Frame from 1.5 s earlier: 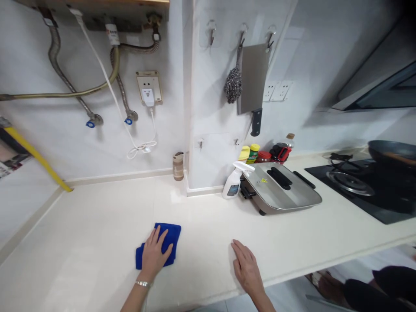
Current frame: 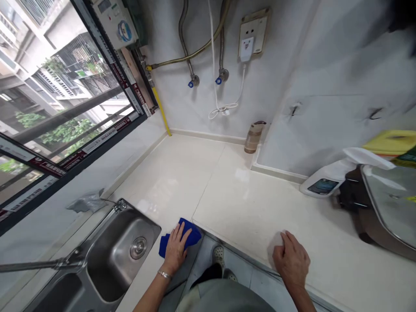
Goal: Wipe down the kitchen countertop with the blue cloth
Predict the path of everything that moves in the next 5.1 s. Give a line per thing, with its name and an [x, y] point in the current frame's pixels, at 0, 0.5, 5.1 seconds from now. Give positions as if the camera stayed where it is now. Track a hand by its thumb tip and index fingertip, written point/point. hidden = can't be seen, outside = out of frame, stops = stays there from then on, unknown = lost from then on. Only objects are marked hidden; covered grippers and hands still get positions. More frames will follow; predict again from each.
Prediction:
blue cloth: [180, 237] [149, 305] [177, 246]
left hand: [179, 248]/[190, 229] outside/[163, 290] [186, 251]/[183, 231]
right hand: [280, 248]/[281, 235] [281, 252]/[282, 236] [279, 256]/[280, 238]

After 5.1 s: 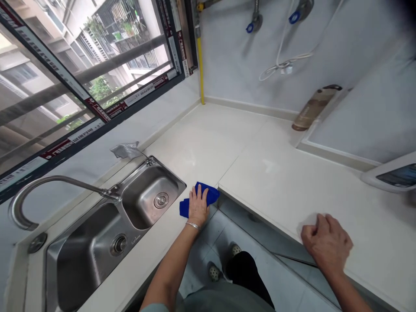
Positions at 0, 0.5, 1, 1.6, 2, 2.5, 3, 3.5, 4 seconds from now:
blue cloth: [199, 200] [209, 186] [221, 186] [256, 203] [279, 215] [277, 213] [319, 239] [339, 246] [325, 239]
left hand: [207, 206]/[207, 189] [216, 192]/[221, 177] [224, 194]/[237, 187] [261, 221]/[280, 209] [288, 238]/[305, 223] [284, 234]/[306, 218] [330, 258]/[360, 252] [339, 260]/[366, 251] [262, 197]/[264, 184]
right hand: [311, 230]/[319, 214] [312, 226]/[320, 213] [312, 224]/[321, 212] [311, 223]/[322, 210] [312, 223]/[321, 210] [340, 232]/[329, 218] outside/[387, 302] [349, 255]/[356, 237] [288, 234]/[298, 211]

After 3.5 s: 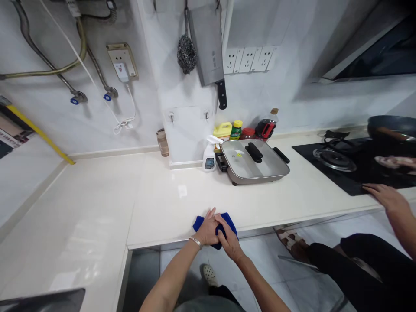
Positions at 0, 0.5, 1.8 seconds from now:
blue cloth: [216, 229] [211, 229] [258, 216]
left hand: [221, 236]/[224, 219] [168, 233]/[165, 220] [174, 221]/[166, 213]
right hand: [219, 232]/[215, 218] [198, 245]/[192, 223] [255, 230]/[242, 217]

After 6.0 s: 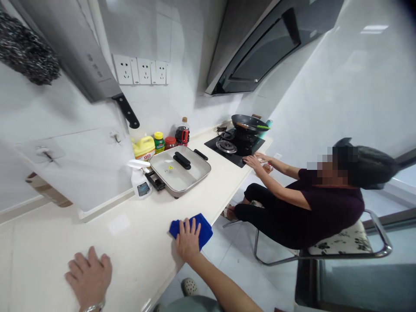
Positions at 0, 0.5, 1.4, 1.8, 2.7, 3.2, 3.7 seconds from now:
blue cloth: [192, 231] [159, 251] [143, 255] [132, 256] [128, 292] [120, 262] [114, 228]
left hand: [108, 258]/[94, 247] [125, 261]/[124, 252] [138, 275]/[135, 269] [100, 267]/[90, 260] [143, 284]/[136, 265] [135, 254]/[127, 240] [129, 221]/[122, 211]
right hand: [177, 236]/[180, 221] [168, 251]/[162, 238] [154, 247]/[150, 241] [156, 234]/[156, 225] [182, 238]/[178, 224] stops

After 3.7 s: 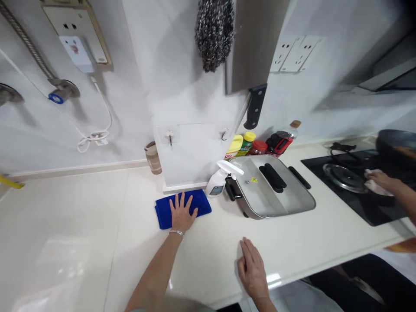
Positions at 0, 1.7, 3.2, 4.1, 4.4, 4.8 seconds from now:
blue cloth: [183, 208] [146, 243] [136, 202] [142, 241] [174, 239] [203, 245]
left hand: [195, 209]/[192, 196] [156, 247]/[156, 229] [148, 207]/[147, 193] [170, 239]/[169, 222] [201, 244]/[200, 226] [209, 246]/[214, 232]

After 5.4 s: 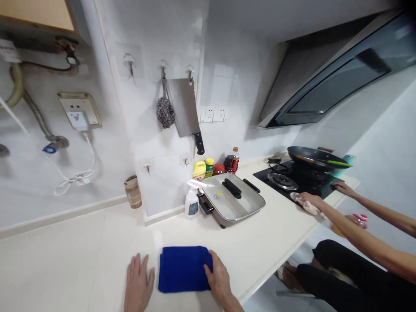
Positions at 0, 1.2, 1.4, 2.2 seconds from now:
blue cloth: [186, 269] [204, 257] [204, 267] [226, 269]
right hand: [209, 264]/[209, 251] [190, 259]/[200, 240] [194, 274]/[200, 247] [221, 272]/[226, 247]

